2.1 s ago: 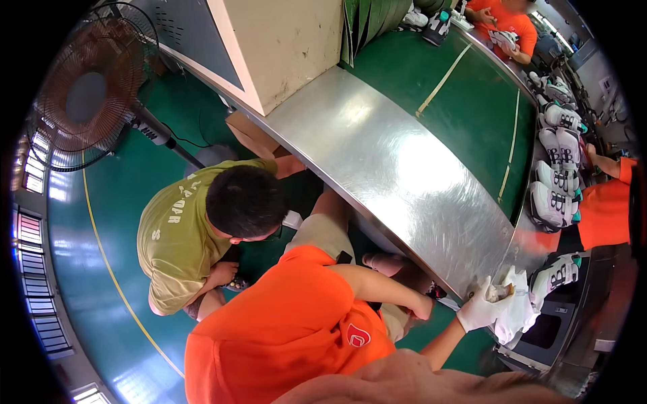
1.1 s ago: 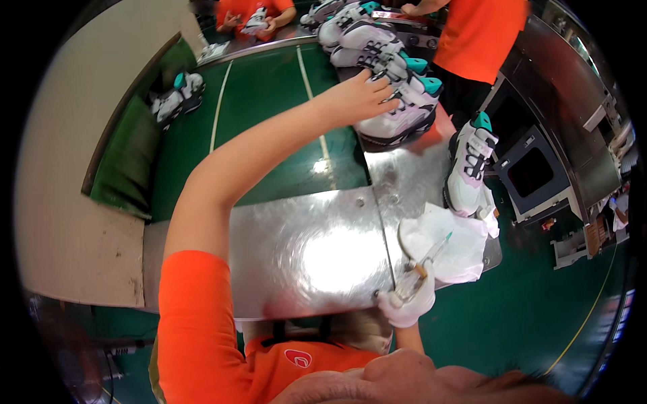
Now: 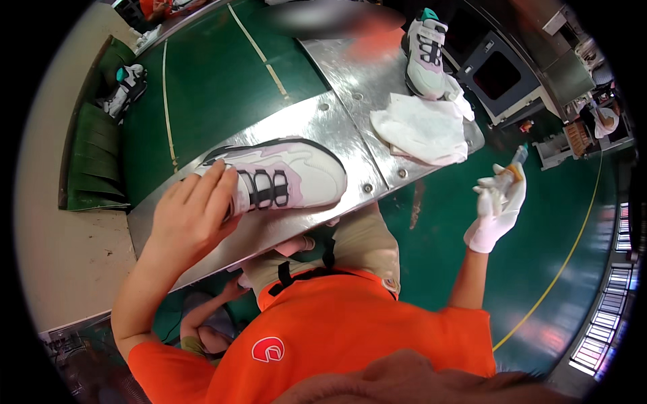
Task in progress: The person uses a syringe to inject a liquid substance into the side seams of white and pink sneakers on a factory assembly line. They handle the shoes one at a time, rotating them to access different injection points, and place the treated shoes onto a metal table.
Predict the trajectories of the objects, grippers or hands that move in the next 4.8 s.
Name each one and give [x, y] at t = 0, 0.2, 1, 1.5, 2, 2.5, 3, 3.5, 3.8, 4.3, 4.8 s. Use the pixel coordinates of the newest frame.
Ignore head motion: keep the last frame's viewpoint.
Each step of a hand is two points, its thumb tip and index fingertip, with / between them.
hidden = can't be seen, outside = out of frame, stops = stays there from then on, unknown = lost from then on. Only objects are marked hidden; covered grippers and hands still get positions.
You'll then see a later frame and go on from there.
syringe with green tip: [512, 170] [490, 194] [532, 158] [438, 145] [497, 164] hidden hidden hidden [471, 160] [428, 158] [391, 162]
white and pink sneaker: [275, 179] [277, 187] [262, 206] [248, 213] [250, 210] [252, 214] [252, 216] [256, 215] [254, 214] [255, 222] [249, 217]
left hand: [226, 212]/[232, 170] [240, 217]/[243, 181] [255, 246]/[260, 235] [237, 249]/[248, 238] [239, 243]/[243, 227] [246, 247]/[243, 227] [246, 245]/[243, 223] [253, 247]/[245, 224] [238, 254]/[245, 230] [252, 265]/[251, 256] [247, 256]/[248, 248]
right hand: [478, 188]/[515, 163] [480, 190]/[488, 186] [517, 163]/[530, 143] [429, 176]/[434, 121] [501, 144]/[509, 129] [496, 143]/[500, 130] [494, 146]/[500, 132] [492, 157]/[498, 140] [463, 181]/[473, 143] [422, 200]/[427, 154] [423, 193]/[400, 157]

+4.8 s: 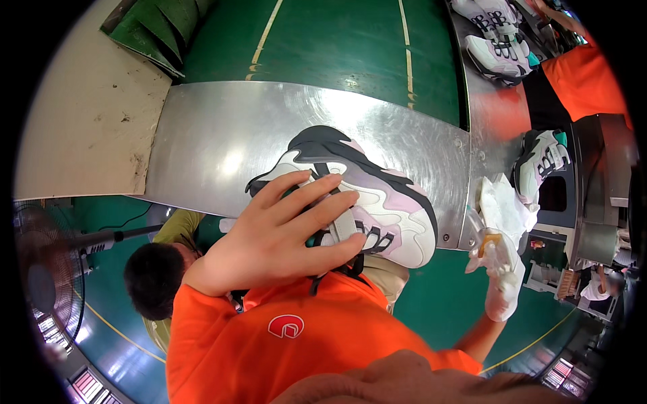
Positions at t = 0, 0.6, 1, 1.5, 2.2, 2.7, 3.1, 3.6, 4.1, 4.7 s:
syringe with green tip: [486, 237] [439, 213] [440, 210] [445, 214] [463, 239] [465, 254] [464, 257] [459, 265] [457, 270] [435, 252]
white and pink sneaker: [349, 199] [342, 195] [344, 192] [349, 197] [360, 203] [371, 213] [370, 215] [366, 216] [370, 219] [396, 201]
left hand: [332, 243]/[349, 241] [333, 239]/[356, 235] [336, 237]/[359, 233] [330, 242]/[349, 235] [334, 240]/[349, 231] [331, 251]/[351, 235] [330, 265]/[354, 245] [328, 267]/[349, 249] [333, 264]/[355, 248] [353, 232]/[378, 191]
right hand: [497, 279]/[490, 236] [502, 275]/[448, 208] [521, 271]/[439, 203] [527, 274]/[454, 210] [524, 294]/[470, 237] [509, 313]/[465, 252] [498, 312]/[465, 254] [486, 322]/[459, 259] [474, 334]/[447, 264] [413, 329]/[428, 257]

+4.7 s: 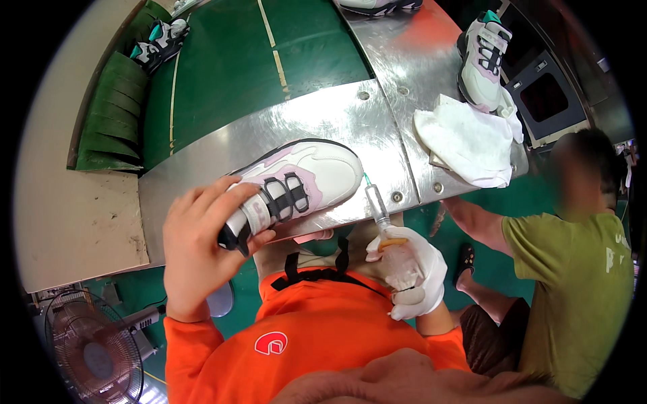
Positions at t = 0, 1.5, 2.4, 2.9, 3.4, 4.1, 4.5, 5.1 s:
syringe with green tip: [382, 220] [429, 114] [442, 219] [401, 238] [397, 239] [381, 226] [376, 221] [366, 223]
white and pink sneaker: [285, 190] [287, 202] [284, 210] [284, 212] [285, 211] [284, 194] [287, 176] [287, 169]
left hand: [260, 235]/[249, 191] [263, 264]/[267, 239] [271, 265]/[268, 244] [275, 266]/[271, 247] [270, 269]/[275, 246] [261, 245]/[247, 204] [252, 211]/[244, 166] [224, 191]/[265, 125]
right hand: [385, 316]/[382, 228] [368, 134]/[424, 108] [412, 264]/[441, 209] [423, 311]/[400, 235] [407, 309]/[398, 241] [387, 329]/[383, 236] [377, 312]/[374, 233] [363, 311]/[364, 241]

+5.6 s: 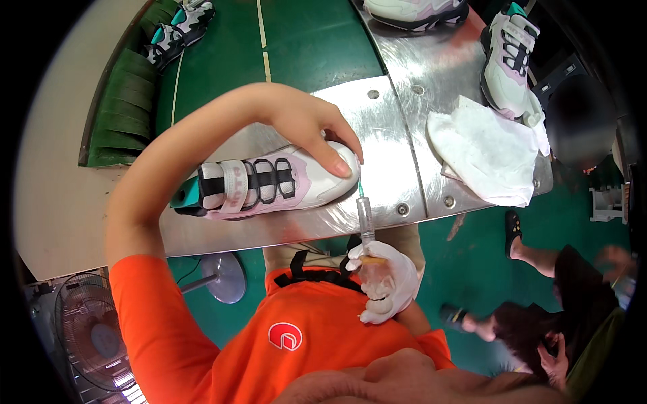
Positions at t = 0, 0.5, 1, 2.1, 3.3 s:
syringe with green tip: [368, 237] [369, 187] [204, 142] [459, 174] [448, 168]
white and pink sneaker: [268, 182] [215, 204] [220, 182] [242, 19] outside
white and pink sneaker: hidden outside outside outside [405, 4]
left hand: [343, 178]/[355, 161] [211, 159]/[247, 94] [165, 142]/[184, 111] outside [418, 24]/outside
right hand: [353, 317]/[362, 248] [416, 279]/[394, 170] [254, 214]/[227, 133] [403, 207]/[456, 174] [395, 207]/[445, 169]

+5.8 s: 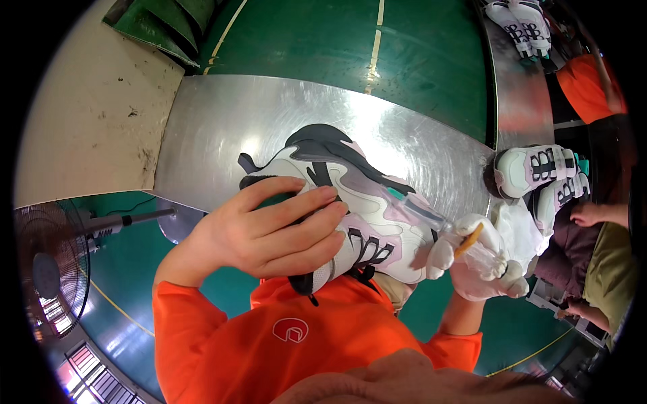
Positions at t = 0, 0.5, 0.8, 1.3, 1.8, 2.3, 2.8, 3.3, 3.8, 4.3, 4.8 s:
syringe with green tip: [445, 225] [436, 217] [440, 221] [451, 233] [462, 256] [460, 265] [453, 278] [450, 289] [430, 281] [434, 271] [424, 270]
white and pink sneaker: [344, 207] [330, 205] [331, 205] [349, 218] [364, 223] [365, 235] [357, 245] [358, 244] [375, 237] [380, 216] [385, 220]
left hand: [312, 230]/[327, 235] [315, 227]/[330, 233] [314, 227]/[329, 233] [310, 227]/[324, 228] [309, 230]/[317, 222] [303, 259]/[308, 248] [310, 277]/[305, 268] [312, 274]/[309, 269] [310, 259]/[329, 239] [312, 238]/[336, 198] [314, 238]/[340, 201]
right hand: [522, 298]/[463, 227] [524, 290]/[451, 219] [520, 290]/[449, 216] [520, 304]/[466, 235] [511, 325]/[467, 251] [499, 325]/[460, 260] [482, 338]/[457, 274] [471, 355]/[449, 282] [398, 355]/[424, 287] [400, 350]/[429, 281] [385, 341]/[418, 284]

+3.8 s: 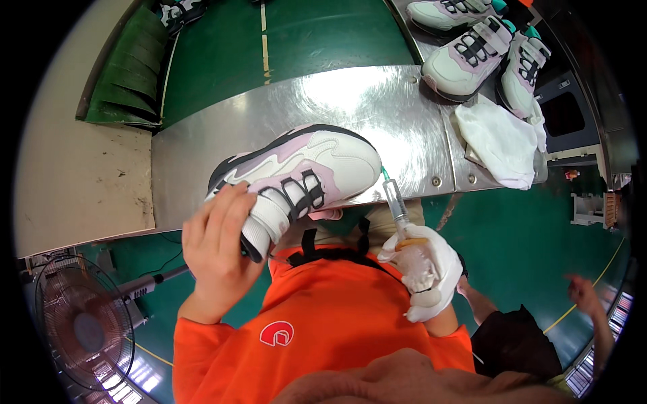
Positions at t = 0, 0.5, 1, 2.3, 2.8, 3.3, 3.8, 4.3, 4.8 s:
syringe with green tip: [400, 215] [403, 203] [393, 208] [440, 133] [385, 103] [412, 112] [352, 86] [285, 105] [282, 104]
white and pink sneaker: [293, 182] [302, 166] [301, 165] [291, 190] [287, 194] [285, 187] [265, 200] [249, 186] [250, 187]
left hand: [258, 227]/[251, 196] [255, 208]/[242, 161] [257, 208]/[245, 161] [256, 237]/[242, 222] [260, 233]/[248, 222] [255, 220]/[241, 204] [244, 222]/[248, 223] [245, 210]/[246, 213] [245, 204]/[248, 207]
right hand: [396, 312]/[401, 226] [399, 307]/[401, 217] [383, 301]/[392, 224] [411, 200]/[437, 128] [343, 133]/[379, 92] [371, 172]/[418, 100] [339, 178]/[372, 73] [308, 182]/[289, 143] [304, 184]/[294, 144]

